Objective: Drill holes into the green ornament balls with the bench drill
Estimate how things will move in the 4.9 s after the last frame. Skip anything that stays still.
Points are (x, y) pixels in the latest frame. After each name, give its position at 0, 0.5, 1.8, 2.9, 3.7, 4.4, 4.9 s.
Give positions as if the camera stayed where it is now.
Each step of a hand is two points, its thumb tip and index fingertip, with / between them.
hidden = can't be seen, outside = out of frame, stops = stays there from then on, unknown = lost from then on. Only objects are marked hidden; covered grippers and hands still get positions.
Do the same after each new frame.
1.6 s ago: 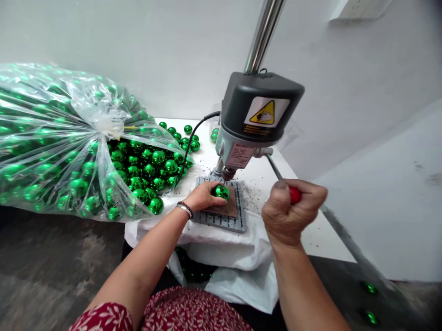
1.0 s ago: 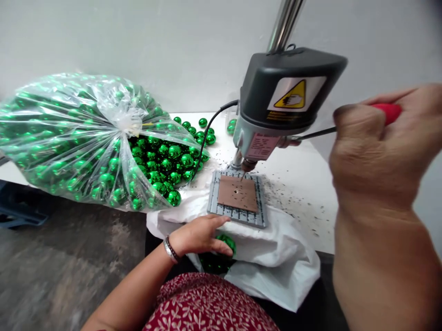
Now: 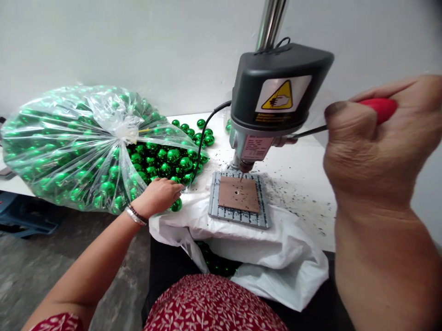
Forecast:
drill feed lever with red knob: (373, 111) (374, 111) (374, 111) (371, 109) (374, 110) (373, 132) (357, 153)
green ornament ball: hidden (166, 194) (221, 186) (231, 183) (239, 189) stops
left hand: (177, 192)/(180, 190) (161, 197)/(170, 187) (226, 191)/(219, 176) (234, 189)/(229, 176) (241, 197)/(242, 178) (245, 197)/(242, 180) (245, 198)/(242, 181)
right hand: (343, 105)/(344, 101) (338, 104)/(342, 102) (341, 104)/(351, 108) (337, 101)/(348, 106) (343, 101)/(357, 106) (341, 125)/(345, 129) (336, 148)/(325, 148)

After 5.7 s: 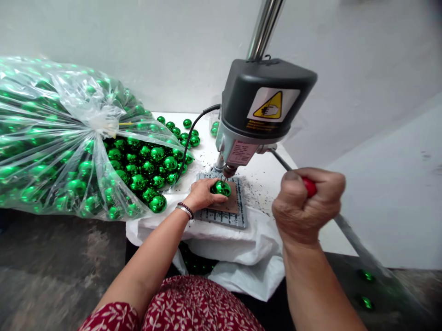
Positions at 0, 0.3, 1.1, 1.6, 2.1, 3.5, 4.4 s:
drill feed lever with red knob: (306, 186) (338, 144) (344, 126) (343, 130) stops
green ornament ball: (222, 189) (222, 191) (200, 266) hidden hidden hidden hidden
green ornament ball: hidden hidden hidden (154, 200) (149, 197) (175, 194) (209, 185)
left hand: (226, 199)/(223, 184) (226, 201)/(224, 184) (178, 216)/(181, 202) (155, 209)/(160, 190) (161, 204)/(153, 198) (176, 196)/(171, 184) (216, 188)/(210, 176)
right hand: (286, 182)/(289, 180) (310, 139)/(309, 143) (320, 121)/(314, 115) (319, 124)/(316, 117) (320, 123)/(317, 115) (321, 124)/(319, 122) (323, 119)/(317, 126)

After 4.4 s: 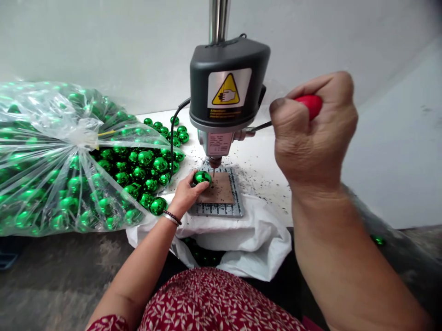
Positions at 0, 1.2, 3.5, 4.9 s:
drill feed lever with red knob: (306, 107) (305, 116) (309, 103) (306, 105)
green ornament ball: (202, 180) (213, 184) (197, 245) hidden
green ornament ball: (158, 206) (158, 206) (159, 207) (207, 180)
left hand: (207, 183)/(202, 172) (218, 192)/(214, 173) (157, 215)/(161, 200) (210, 181)/(207, 176)
right hand: (284, 97)/(282, 105) (280, 109)/(282, 113) (284, 100)/(280, 101) (279, 97)/(282, 101)

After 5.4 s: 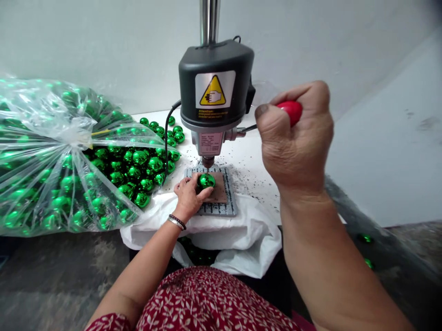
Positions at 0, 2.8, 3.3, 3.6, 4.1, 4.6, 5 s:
drill feed lever with red knob: (287, 113) hidden hidden hidden (288, 100) stops
green ornament ball: hidden (152, 163) (182, 185) (193, 181) (203, 181) (201, 177) (201, 178)
left hand: (209, 188)/(203, 177) (155, 173)/(152, 157) (179, 178)/(180, 173) (198, 184)/(193, 174) (206, 188)/(204, 171) (207, 181)/(203, 171) (206, 180)/(203, 173)

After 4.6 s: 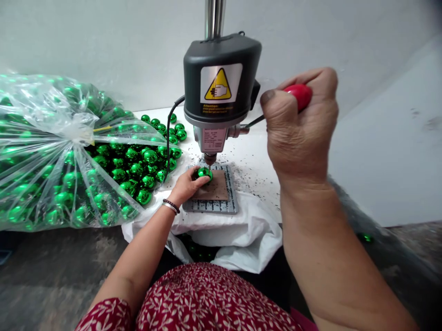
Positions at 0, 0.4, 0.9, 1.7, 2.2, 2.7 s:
drill feed lever with red knob: (296, 97) (295, 97) (295, 100) (292, 125) (284, 145) (266, 172)
left hand: (208, 179)/(205, 169) (208, 178)/(205, 170) (213, 188)/(210, 173) stops
right hand: (267, 88)/(278, 97) (265, 90)/(280, 96) (268, 93)/(277, 100) (270, 121)/(273, 124) (262, 139)/(270, 143) (252, 165)/(257, 162)

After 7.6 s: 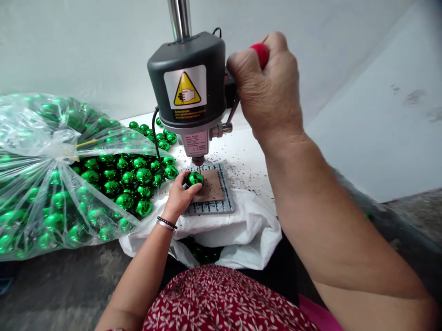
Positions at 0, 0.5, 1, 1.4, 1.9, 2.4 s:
drill feed lever with red knob: (258, 56) (258, 56) (272, 82) (268, 137) (265, 153) (256, 167)
left hand: (200, 185)/(192, 172) (208, 189)/(204, 174) stops
right hand: (235, 52)/(245, 67) (236, 52)/(246, 67) (241, 76)/(252, 87) (248, 130)/(253, 139) (245, 147)/(250, 149) (241, 164)/(244, 165)

